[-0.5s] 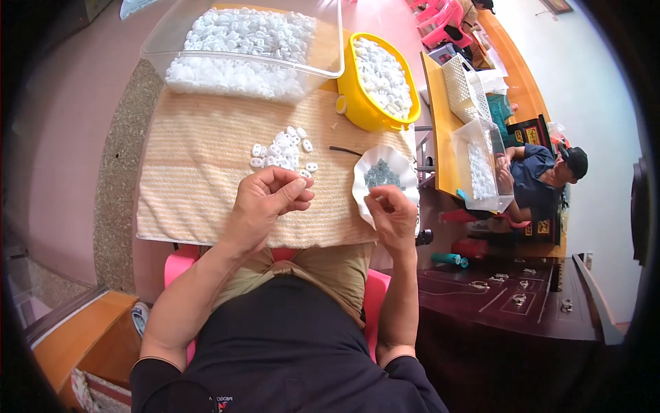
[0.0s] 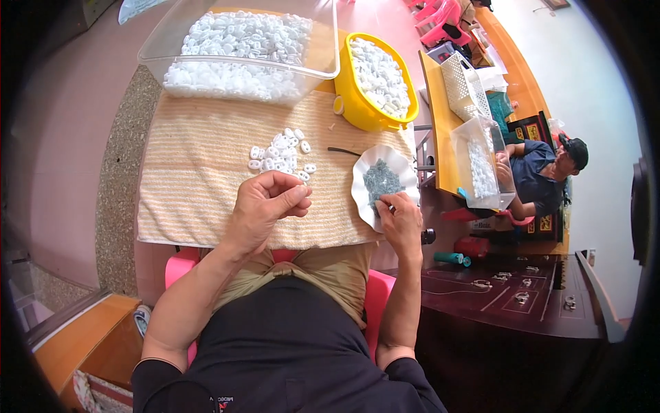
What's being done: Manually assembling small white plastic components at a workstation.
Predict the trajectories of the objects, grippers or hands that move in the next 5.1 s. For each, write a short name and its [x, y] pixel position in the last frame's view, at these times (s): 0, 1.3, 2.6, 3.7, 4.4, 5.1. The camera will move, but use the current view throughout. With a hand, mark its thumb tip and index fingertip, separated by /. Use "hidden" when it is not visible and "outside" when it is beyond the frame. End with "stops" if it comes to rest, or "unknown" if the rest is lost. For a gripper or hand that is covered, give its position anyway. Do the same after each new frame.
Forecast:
small white plastic component: [307, 187] [309, 190] [321, 207] [311, 201] [308, 197] [313, 202]
tiny metal spring: hidden [382, 200] [328, 206] [318, 201] [326, 193] [319, 199]
left hand: [301, 189]/[302, 186] [305, 192]/[304, 189] [316, 207]/[316, 203] [313, 205]/[312, 203] [307, 197]/[305, 198] [311, 206]/[311, 204]
right hand: [381, 204]/[385, 199] [382, 202]/[385, 198] [332, 208]/[340, 203] [320, 204]/[316, 200] [329, 195]/[328, 191] [321, 199]/[315, 209]

